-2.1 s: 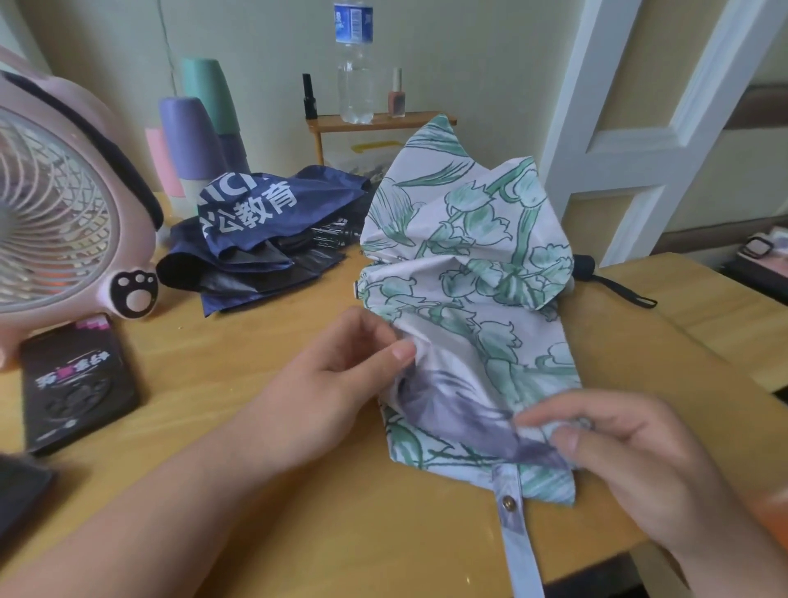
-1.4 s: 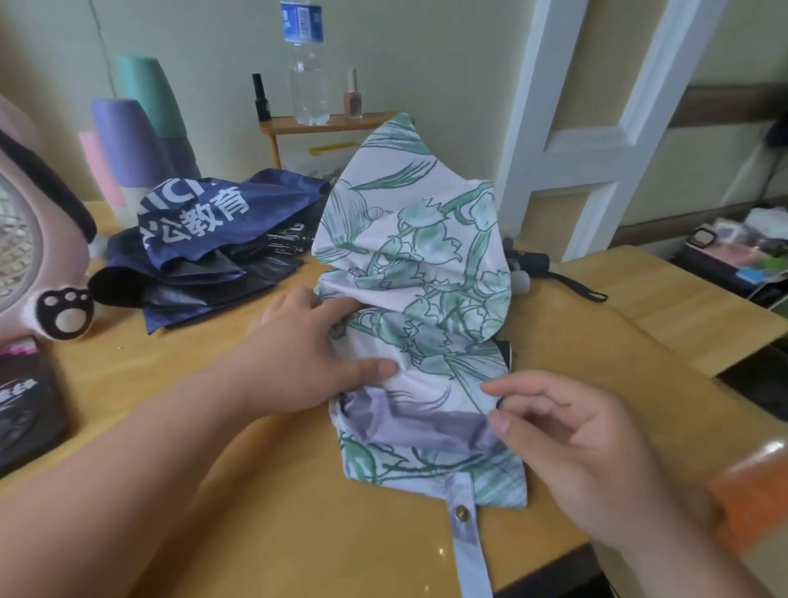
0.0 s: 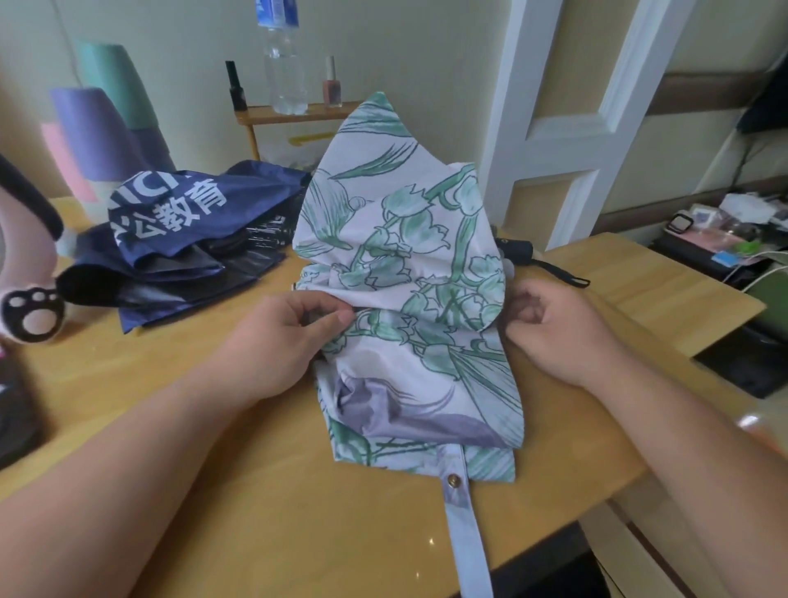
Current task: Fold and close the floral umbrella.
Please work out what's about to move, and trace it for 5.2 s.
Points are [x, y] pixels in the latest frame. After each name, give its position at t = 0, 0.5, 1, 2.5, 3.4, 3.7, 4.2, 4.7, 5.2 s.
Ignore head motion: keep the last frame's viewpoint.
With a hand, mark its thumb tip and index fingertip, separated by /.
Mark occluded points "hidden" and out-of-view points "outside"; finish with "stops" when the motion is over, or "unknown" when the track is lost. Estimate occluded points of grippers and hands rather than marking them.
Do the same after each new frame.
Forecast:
white and green floral umbrella: [404, 293] [404, 295] [394, 303] [393, 308] [393, 304] [399, 302] [400, 298] [398, 298] [397, 305]
left hand: [348, 309]/[350, 325] [366, 322]/[343, 293] [343, 423]/[362, 383] [359, 389]/[336, 360] [377, 442]/[364, 410] [405, 491]/[432, 440] [394, 443]/[412, 405] [401, 428]/[391, 348] [406, 431]/[406, 341]
right hand: [509, 327]/[490, 303] [505, 327]/[502, 307] [487, 398]/[502, 346] [473, 423]/[470, 396] [482, 441]/[480, 430] [484, 447]/[480, 437] [402, 388]/[402, 331] [423, 367]/[436, 315] [465, 312]/[479, 291]

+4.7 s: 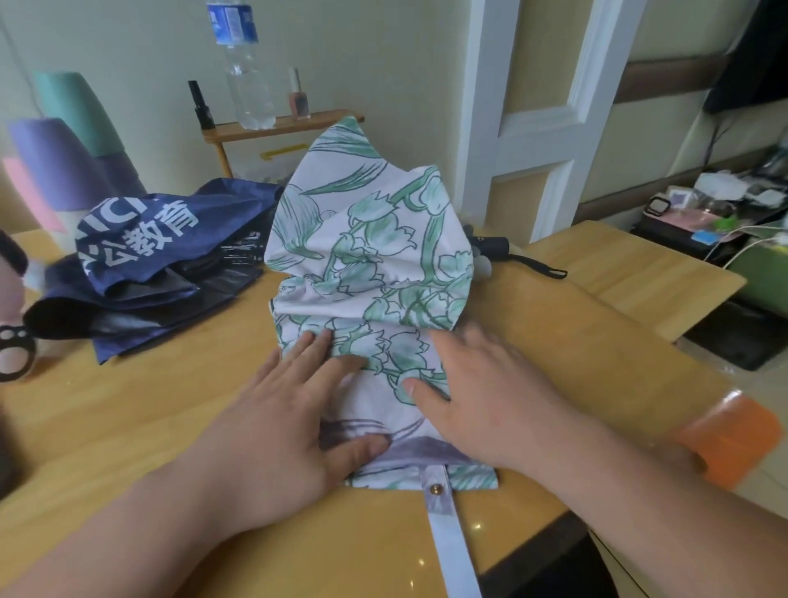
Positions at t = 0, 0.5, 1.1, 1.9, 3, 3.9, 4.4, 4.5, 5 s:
white and green floral umbrella: [373, 306] [372, 313] [364, 301] [384, 303] [393, 302] [362, 298] [367, 312] [365, 307] [371, 306]
left hand: [383, 438]/[371, 357] [389, 439]/[385, 348] [387, 434]/[376, 343] [334, 321]/[342, 284] [331, 305]/[348, 229] [348, 315]/[362, 296] [361, 341]/[362, 289] [359, 336]/[361, 289] [365, 355]/[368, 297]
right hand: [404, 373]/[414, 319] [440, 314]/[453, 292] [400, 192]/[353, 214] [413, 296]/[380, 271] [452, 219]/[442, 173] [412, 400]/[399, 302] [441, 369]/[440, 334] [449, 367]/[453, 344] [459, 337]/[463, 319]

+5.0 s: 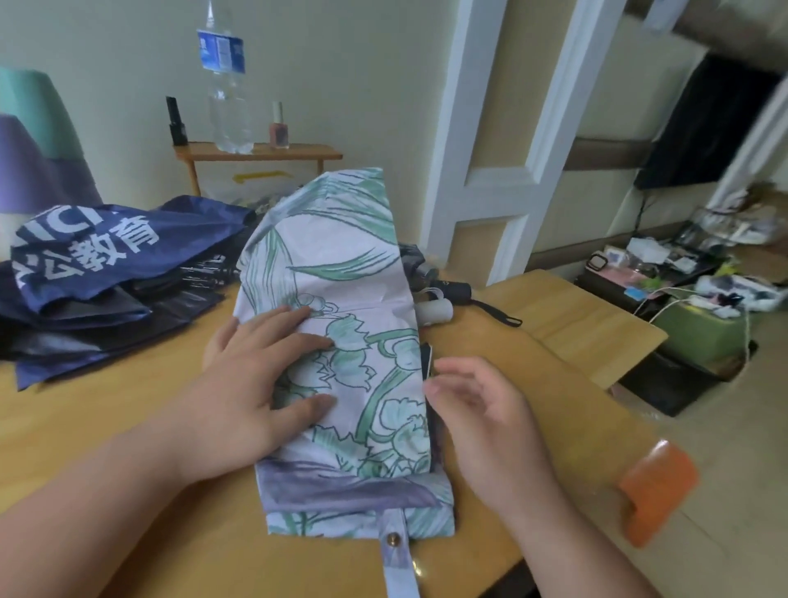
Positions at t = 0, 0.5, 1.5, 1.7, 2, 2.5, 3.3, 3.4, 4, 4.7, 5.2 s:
left hand: [328, 396]/[335, 335] [331, 392]/[329, 356] [316, 350]/[344, 352] [279, 317]/[291, 335] [255, 443]/[249, 442] [328, 396]/[311, 364] [298, 422]/[275, 434] [293, 421]/[276, 438] [305, 442]/[247, 473] [359, 408]/[357, 334] [359, 483]/[359, 338]
right hand: [422, 382]/[427, 364] [420, 346]/[406, 342] [351, 351]/[333, 324] [348, 364]/[335, 313] [347, 357]/[337, 301] [342, 371]/[335, 302] [337, 377]/[332, 306] [329, 394]/[330, 306] [333, 442]/[327, 302] [357, 475]/[337, 306] unknown

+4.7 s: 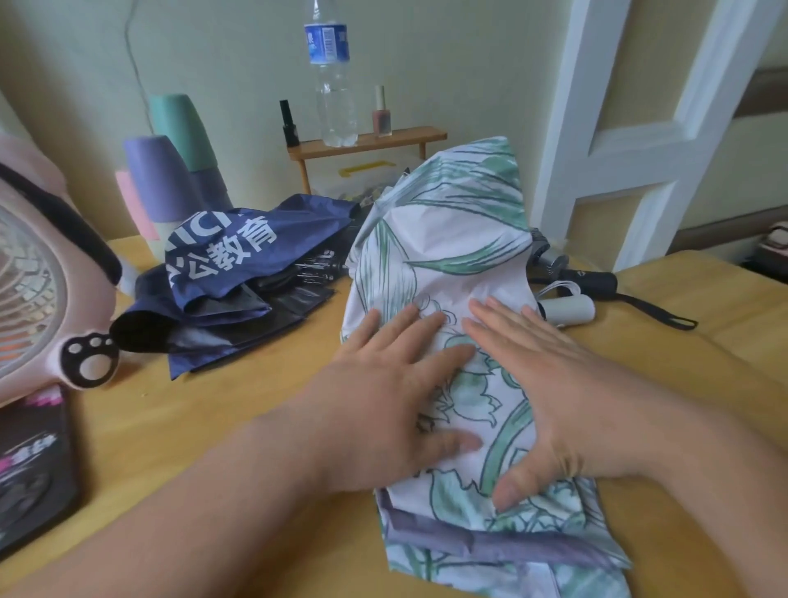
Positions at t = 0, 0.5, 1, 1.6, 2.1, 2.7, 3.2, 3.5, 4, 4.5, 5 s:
white and green floral umbrella: [453, 345] [450, 354] [449, 349] [442, 322] [445, 290] [460, 289] [470, 363] [469, 357] [473, 361] [461, 358] [457, 363]
left hand: [488, 432]/[479, 338] [491, 526]/[481, 343] [433, 501]/[446, 370] [457, 456]/[441, 389] [457, 392]/[455, 364] [443, 412]/[463, 389] [369, 296]/[353, 294] [492, 317]/[473, 277] [446, 318]/[457, 316] [476, 416]/[461, 327] [453, 375]/[459, 320]

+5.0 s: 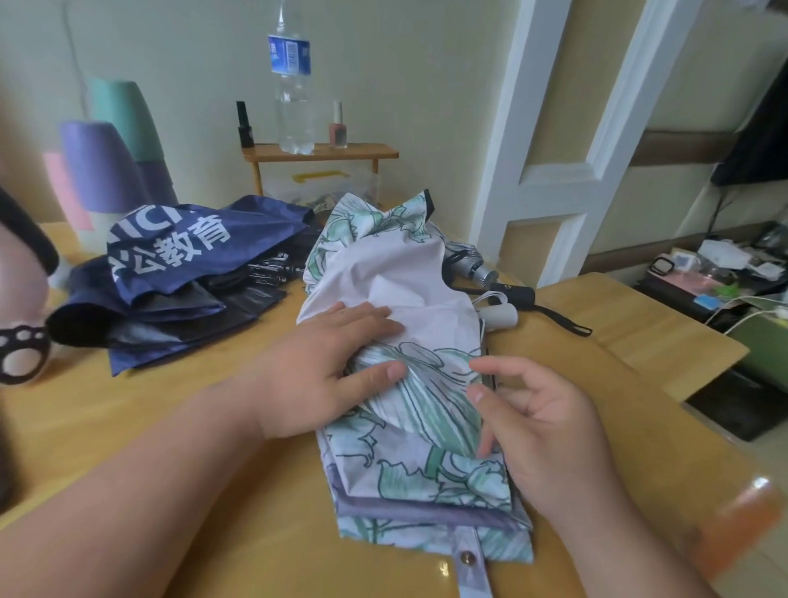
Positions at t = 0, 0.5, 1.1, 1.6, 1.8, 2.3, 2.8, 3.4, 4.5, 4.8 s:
left hand: [401, 366]/[406, 322] [406, 378]/[408, 358] [342, 354]/[331, 355] [372, 342]/[350, 346] [372, 348]/[340, 343] [386, 355]/[345, 307] [368, 349]/[361, 304] [361, 378]/[344, 338] [344, 367]/[304, 345] [333, 363]/[298, 362]
right hand: [472, 388]/[468, 372] [474, 269]/[460, 260] [403, 300]/[389, 277] [399, 305]/[390, 283] [401, 299]/[394, 278] [397, 301]/[390, 282] [392, 305]/[389, 280] [392, 305]/[389, 280] [390, 303]/[395, 277] [460, 346]/[472, 345]

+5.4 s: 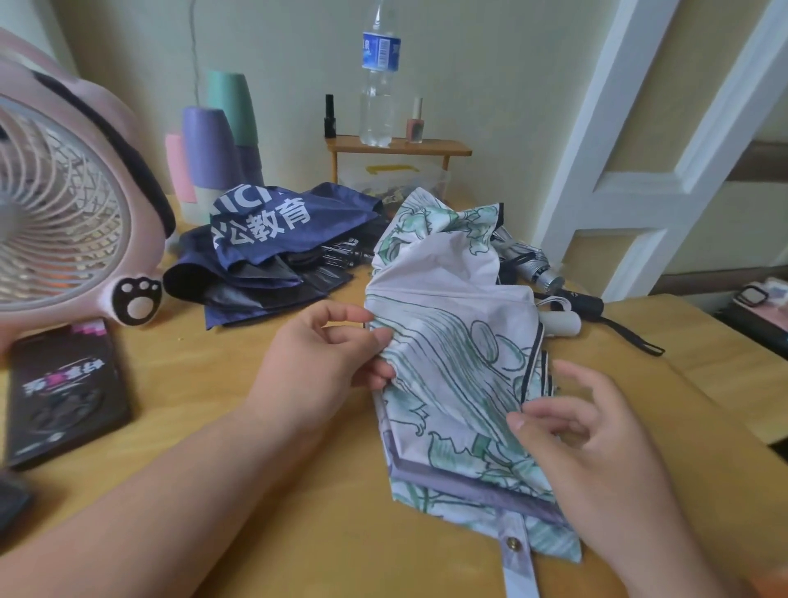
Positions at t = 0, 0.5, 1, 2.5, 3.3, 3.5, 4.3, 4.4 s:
white and green floral umbrella: [456, 351] [458, 349] [459, 352] [462, 354] [462, 352] [476, 344] [462, 349] [461, 351]
left hand: [387, 332]/[369, 320] [388, 331]/[378, 301] [393, 355]/[387, 329] [403, 385]/[394, 325] [419, 394]/[408, 392] [455, 376]/[444, 342] [509, 394]/[499, 326] [507, 397]/[500, 325]
right hand: [508, 416]/[544, 360] [521, 409]/[550, 350] [552, 411]/[559, 364] [543, 441]/[534, 415] [544, 445]/[532, 443] [526, 431]/[539, 458] [534, 378]/[548, 321] [503, 323]/[514, 271]

